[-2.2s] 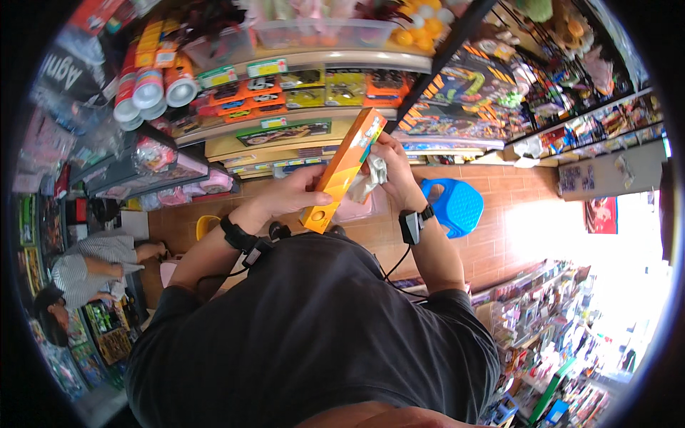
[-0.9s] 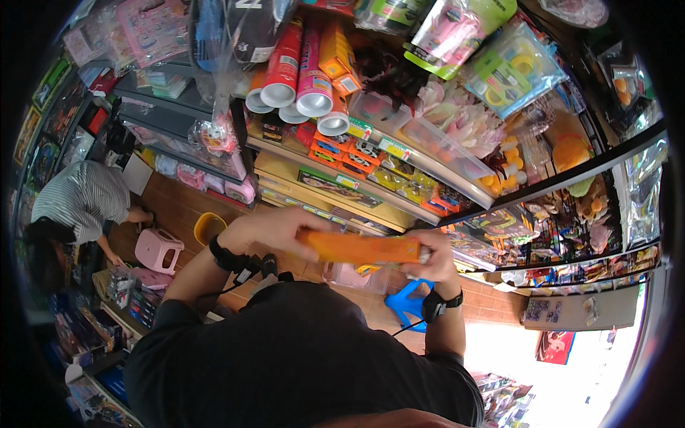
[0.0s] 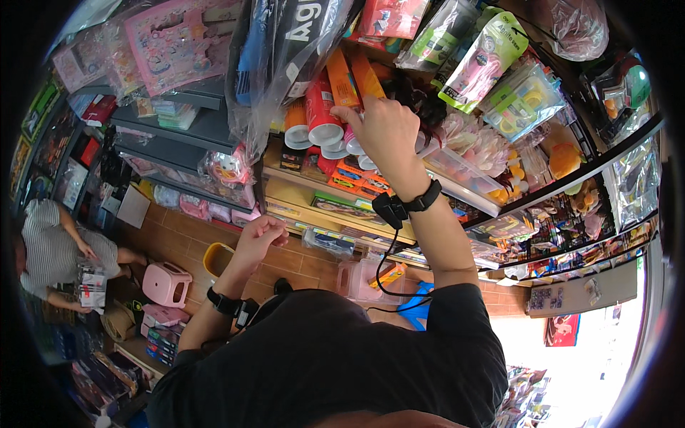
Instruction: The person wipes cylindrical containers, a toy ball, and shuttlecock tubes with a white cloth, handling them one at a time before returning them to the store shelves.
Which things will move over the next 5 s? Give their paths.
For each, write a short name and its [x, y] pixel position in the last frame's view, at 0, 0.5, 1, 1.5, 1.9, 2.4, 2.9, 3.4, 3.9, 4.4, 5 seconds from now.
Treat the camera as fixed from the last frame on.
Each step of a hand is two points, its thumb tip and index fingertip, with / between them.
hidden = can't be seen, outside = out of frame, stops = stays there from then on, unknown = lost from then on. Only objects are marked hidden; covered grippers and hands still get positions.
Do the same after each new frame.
long orange box: [367, 80] [368, 80] [402, 110] stops
long orange box: [385, 274] [385, 274] [385, 274] [385, 274] [394, 257] [398, 264] [415, 265] [422, 256] [463, 182] [391, 94] [379, 74]
white cloth: hidden hidden hidden hidden hidden hidden [451, 292] [453, 287] [476, 254] [441, 156] hidden
left hand: [280, 225]/[285, 225] [299, 223]/[303, 225] [372, 236]/[373, 239] [412, 267]/[411, 269] [410, 278]/[407, 278] [418, 276]/[416, 276] [420, 257]/[417, 251] [431, 235]/[434, 221] [361, 214]/[367, 208] [298, 231]/[301, 227] [296, 238]/[299, 234]
right hand: [341, 110]/[370, 110] [364, 121]/[376, 125] [423, 276]/[426, 278] [415, 277]/[415, 274] [412, 254]/[411, 250] [411, 270]/[409, 268] [455, 280]/[451, 276] [463, 272]/[455, 264] [501, 240]/[496, 224] [407, 130]/[428, 126] [383, 86]/[394, 97]

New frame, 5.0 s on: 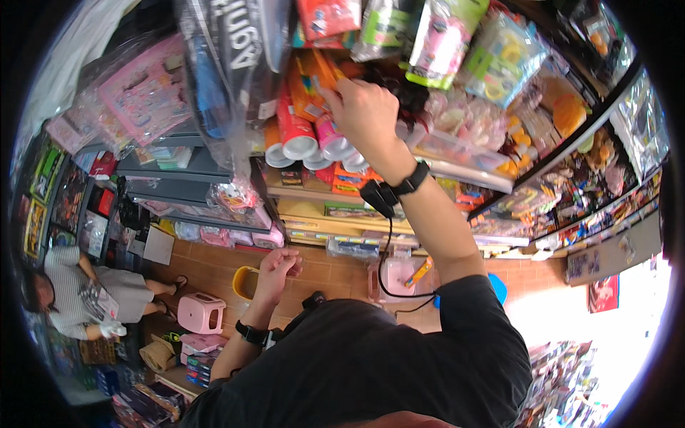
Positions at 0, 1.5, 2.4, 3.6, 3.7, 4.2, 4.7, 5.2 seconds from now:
long orange box: [325, 73] hidden hidden [311, 82] stops
long orange box: [418, 273] [424, 249] [441, 269] [395, 230] [399, 191] [289, 103] [252, 107] [258, 102]
white cloth: hidden hidden [465, 281] [456, 259] [458, 248] [347, 152] hidden hidden
left hand: [292, 252]/[296, 247] [430, 266]/[428, 267] [433, 263]/[432, 264] [330, 230]/[344, 214] [310, 225]/[331, 214] [273, 262]/[279, 255] [260, 273]/[264, 268] [263, 275]/[266, 269]
right hand: [324, 86]/[340, 93] [441, 241]/[442, 246] [470, 263]/[466, 267] [453, 248]/[456, 220] [467, 225]/[478, 192] [306, 131]/[323, 93] [259, 128]/[267, 111] [272, 113]/[277, 108]

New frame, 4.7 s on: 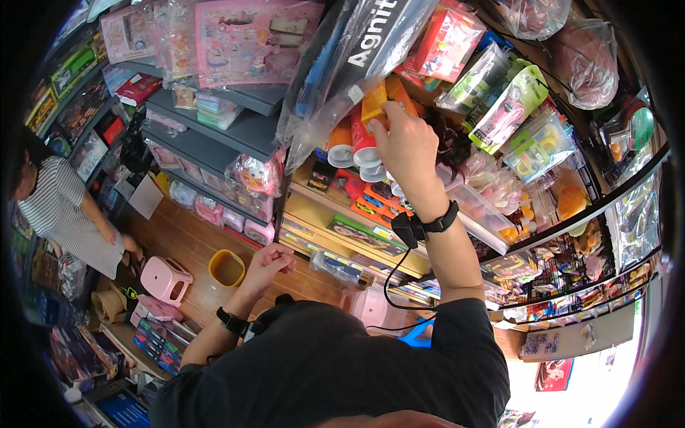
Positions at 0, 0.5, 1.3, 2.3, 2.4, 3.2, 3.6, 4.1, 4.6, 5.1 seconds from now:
long orange box: [375, 102] [379, 101] [398, 96] hidden hidden hidden hidden hidden hidden hidden
white cloth: hidden hidden [436, 220] [420, 366] [426, 373] [464, 381] [515, 356] [523, 348] [531, 347] [529, 344]
left hand: [289, 254]/[293, 250] [290, 257]/[293, 252] [311, 251]/[316, 248] [441, 297]/[441, 298] [458, 312]/[456, 313] [500, 344]/[497, 345] [517, 353]/[517, 346] [528, 341]/[525, 340] [531, 350]/[528, 343] [527, 337]/[525, 336]
right hand: [376, 122]/[390, 112] [390, 116]/[393, 114] [443, 193]/[443, 197] [435, 366]/[430, 364] [439, 372]/[433, 369] [471, 381]/[467, 378] [519, 357]/[517, 352] [527, 350]/[525, 351] [535, 343]/[531, 346] [536, 343]/[536, 341]

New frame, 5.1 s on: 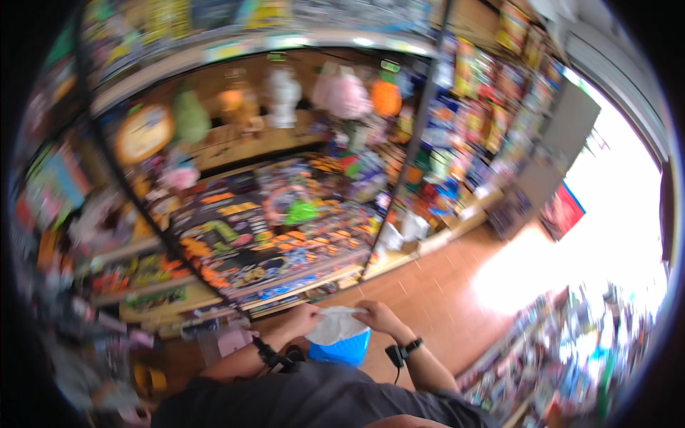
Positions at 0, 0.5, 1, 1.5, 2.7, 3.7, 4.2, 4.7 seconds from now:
white cloth: [337, 324] [356, 297] [374, 301] [380, 289] [342, 322] [375, 343] [372, 374] [307, 395]
left hand: [322, 315]/[321, 313] [340, 289]/[337, 286] [351, 267]/[360, 270] [354, 256]/[354, 256] [318, 309]/[313, 312] [231, 382]/[236, 385] [215, 390]/[218, 395] [186, 387]/[187, 392]
right hand: [355, 313]/[357, 307] [383, 297]/[383, 295] [406, 294]/[396, 291] [415, 292]/[414, 289] [363, 316]/[367, 315] [376, 331]/[370, 334] [366, 357]/[357, 363] [312, 396]/[306, 389]

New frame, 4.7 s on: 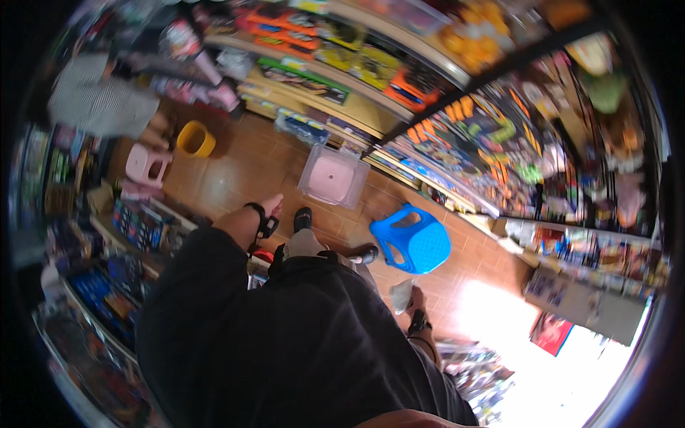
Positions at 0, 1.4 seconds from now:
white cloth: [401, 295] [408, 188]
left hand: [294, 186]/[292, 193] [371, 317]/[373, 313]
right hand: [404, 300]/[407, 291] [393, 186]/[391, 182]

